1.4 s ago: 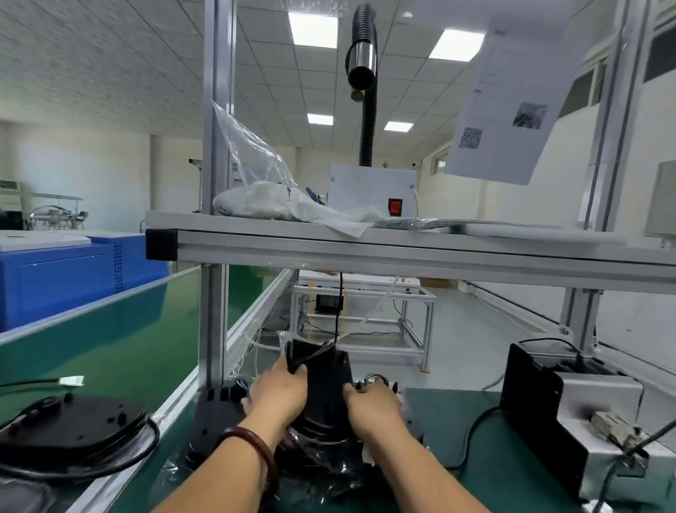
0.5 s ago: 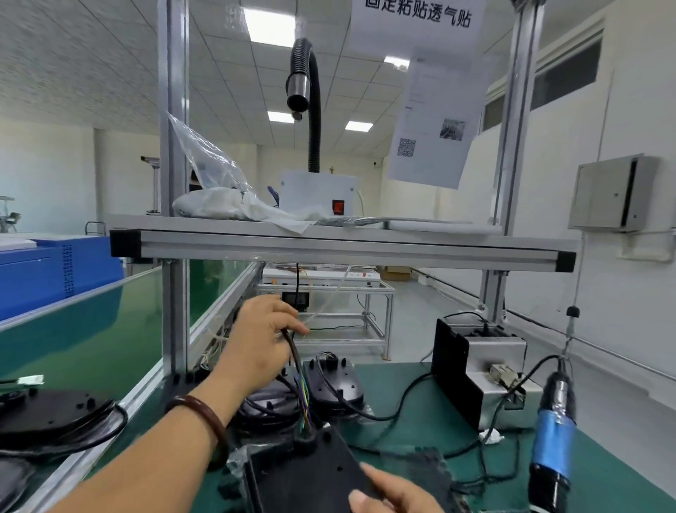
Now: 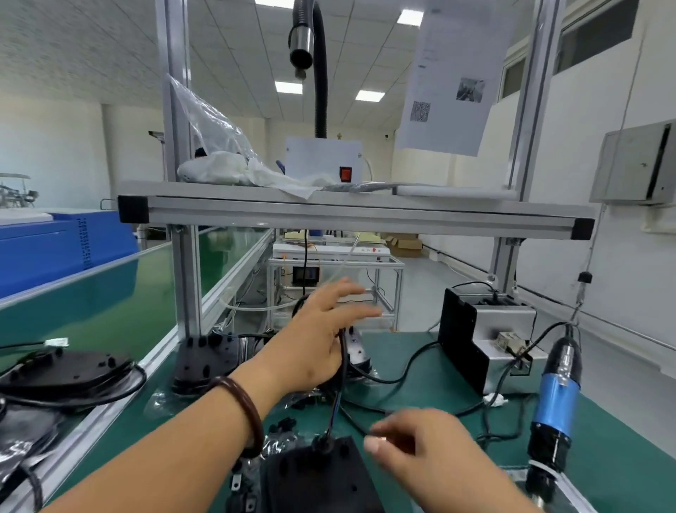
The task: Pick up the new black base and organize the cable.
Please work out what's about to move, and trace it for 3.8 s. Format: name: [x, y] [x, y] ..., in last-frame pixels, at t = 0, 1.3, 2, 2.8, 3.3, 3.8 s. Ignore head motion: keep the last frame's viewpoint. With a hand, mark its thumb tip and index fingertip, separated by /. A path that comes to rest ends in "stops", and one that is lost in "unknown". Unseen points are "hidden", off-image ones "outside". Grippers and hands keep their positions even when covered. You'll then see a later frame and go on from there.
black cable with white connector: hidden [364, 319] [364, 284] [261, 288] [342, 273] [354, 284]

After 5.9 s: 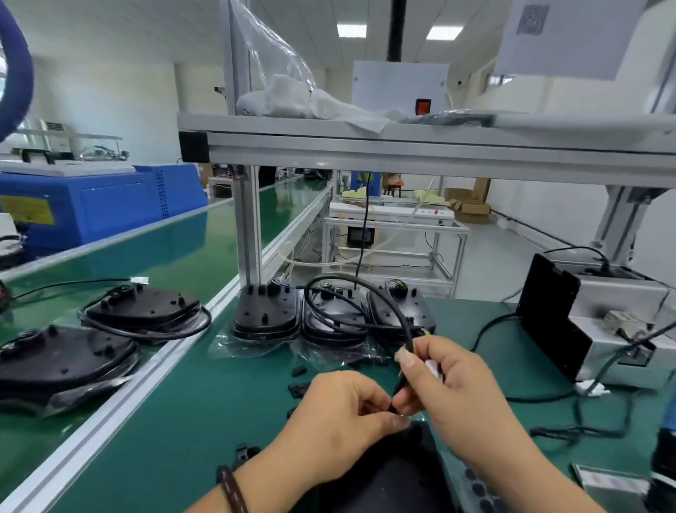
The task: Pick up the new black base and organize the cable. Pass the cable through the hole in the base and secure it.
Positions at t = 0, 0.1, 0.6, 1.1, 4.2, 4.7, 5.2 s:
black cable with white connector: [333, 277] [328, 283] [357, 292] [314, 370] hidden [248, 388] [243, 393]
left hand: [411, 417]/[400, 423] [412, 414]/[401, 421] [401, 403]/[344, 404] [489, 237]/[461, 244] unknown
right hand: [397, 355]/[397, 370] [394, 360]/[399, 377] [506, 245]/[497, 242] [534, 246]/[536, 225] unknown

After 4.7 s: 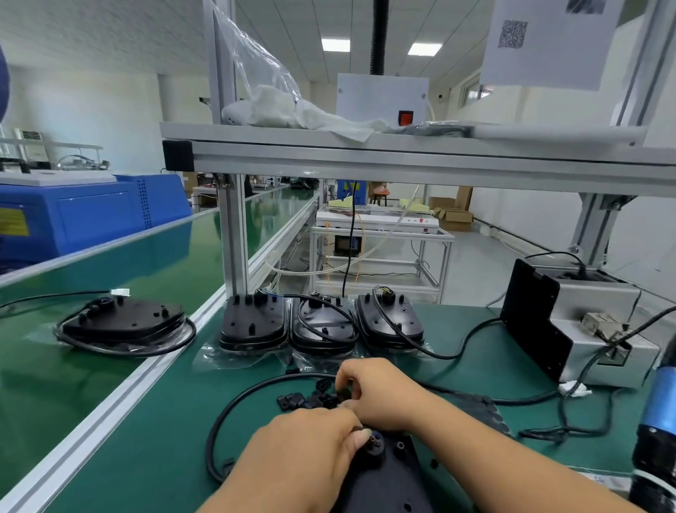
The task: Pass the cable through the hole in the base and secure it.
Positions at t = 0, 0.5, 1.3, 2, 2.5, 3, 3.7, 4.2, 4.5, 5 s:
black cable with white connector: [235, 400] [229, 405] [220, 413] [317, 422] [323, 422] [330, 392] [290, 385] [244, 397] [241, 399] [239, 401]
small black cable clamp: hidden hidden [353, 370] [353, 414] [346, 411] [336, 418] [342, 439] [345, 437] [345, 434] [342, 431]
left hand: [370, 419]/[361, 406] [372, 421]/[358, 414] [354, 380]/[354, 399] [337, 426]/[337, 436] [332, 425]/[343, 431] [332, 420]/[334, 424] [345, 418]/[349, 432] [341, 417]/[356, 424] [342, 415]/[357, 423] [343, 416]/[350, 422]
right hand: [341, 399]/[335, 388] [354, 391]/[342, 391] [359, 365]/[345, 360] [350, 401]/[350, 413] [344, 399]/[342, 412] [335, 421]/[337, 421] [429, 429]/[428, 435] [410, 414]/[414, 420] [428, 419]/[425, 428] [385, 389]/[384, 400]

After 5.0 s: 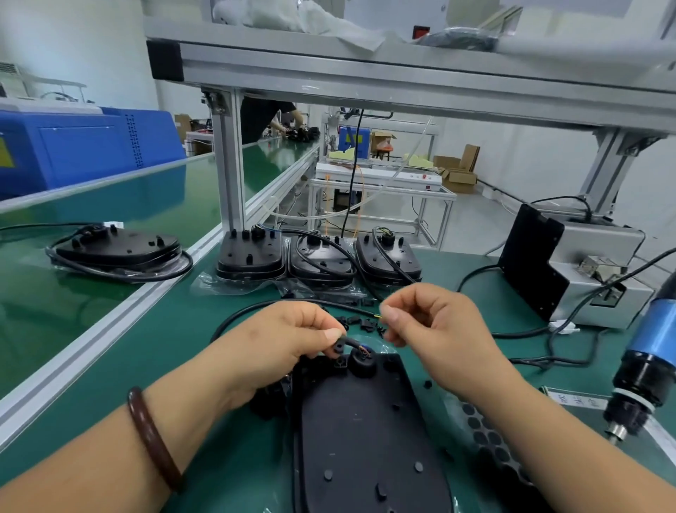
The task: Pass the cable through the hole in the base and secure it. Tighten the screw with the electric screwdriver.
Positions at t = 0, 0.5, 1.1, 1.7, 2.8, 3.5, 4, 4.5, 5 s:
blue and black electric screwdriver: [657, 332] [657, 332] [657, 332] [657, 332] [657, 332] outside outside [519, 186] [492, 190]
small black cable clamp: [338, 346] [338, 345] [336, 344] [321, 359] [345, 357] [346, 356] [346, 356] [347, 355] [373, 362]
left hand: [340, 333]/[346, 338] [335, 334]/[347, 330] [336, 335]/[343, 322] [323, 381]/[337, 349] [354, 368]/[354, 350] [351, 374]/[347, 356] [351, 373]/[348, 355] [353, 371]/[350, 355] [378, 376]/[378, 357]
right hand: [382, 310]/[380, 318] [337, 332]/[337, 336] [337, 351]/[335, 351] [342, 355]/[336, 358] outside [673, 316]/[628, 323] outside/[637, 294] [499, 194]/[467, 182] [441, 174]/[454, 158]

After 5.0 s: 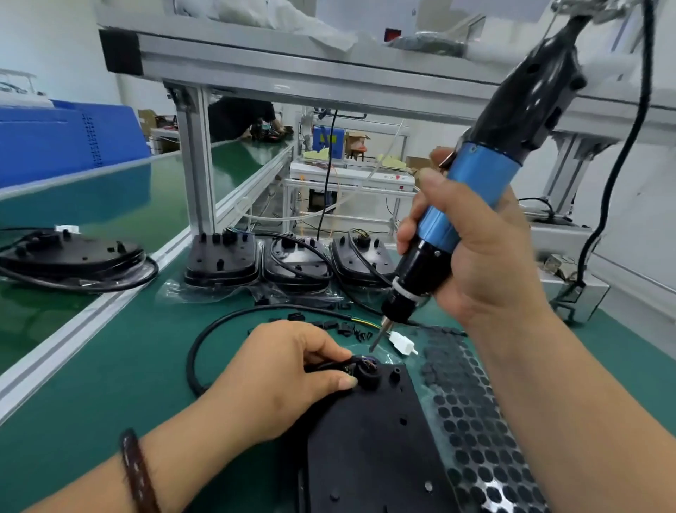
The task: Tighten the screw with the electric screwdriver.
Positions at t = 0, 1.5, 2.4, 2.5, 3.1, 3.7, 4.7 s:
black plastic base: [372, 450] [372, 450] [372, 450] [372, 450] [372, 450] [372, 450] [346, 463]
blue and black electric screwdriver: [468, 198] [412, 219] [379, 212] [380, 214] [383, 213] [385, 217] [387, 222]
right hand: [415, 178]/[428, 162] [366, 196]/[384, 177] [323, 213]/[343, 186] [323, 215]/[340, 188] [327, 217]/[339, 180] [330, 228]/[337, 185] [326, 233]/[337, 184]

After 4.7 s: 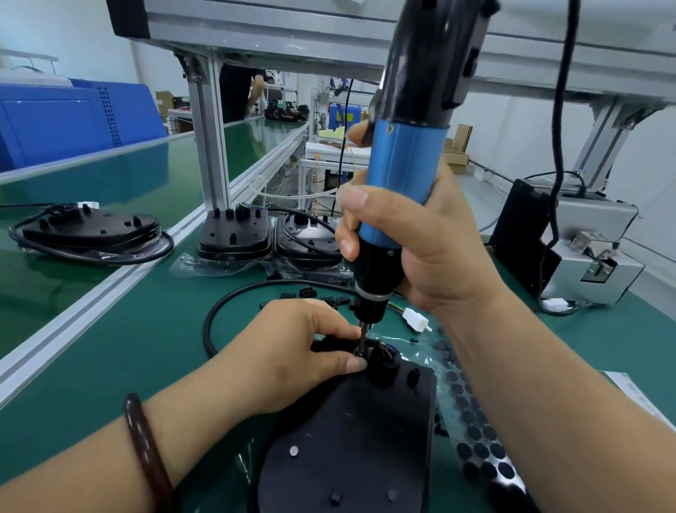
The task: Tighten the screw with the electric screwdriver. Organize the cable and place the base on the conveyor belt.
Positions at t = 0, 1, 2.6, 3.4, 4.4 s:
black plastic base: [354, 432] [385, 385] stops
black cable with white connector: [230, 296] [255, 287] stops
blue and black electric screwdriver: [400, 180] [622, 249] [610, 294] [636, 298] [636, 298]
clear sheet of black round stickers: [473, 421] [473, 421] [473, 421] [476, 375] [474, 372]
left hand: [368, 361]/[370, 338] [366, 343]/[370, 338] [409, 289]/[402, 299] [448, 291]/[432, 299] [452, 297]/[464, 282]
right hand: [335, 195]/[347, 145] [605, 218]/[588, 229] [649, 236]/[642, 254] [473, 313]/[480, 309] [471, 291]/[462, 300]

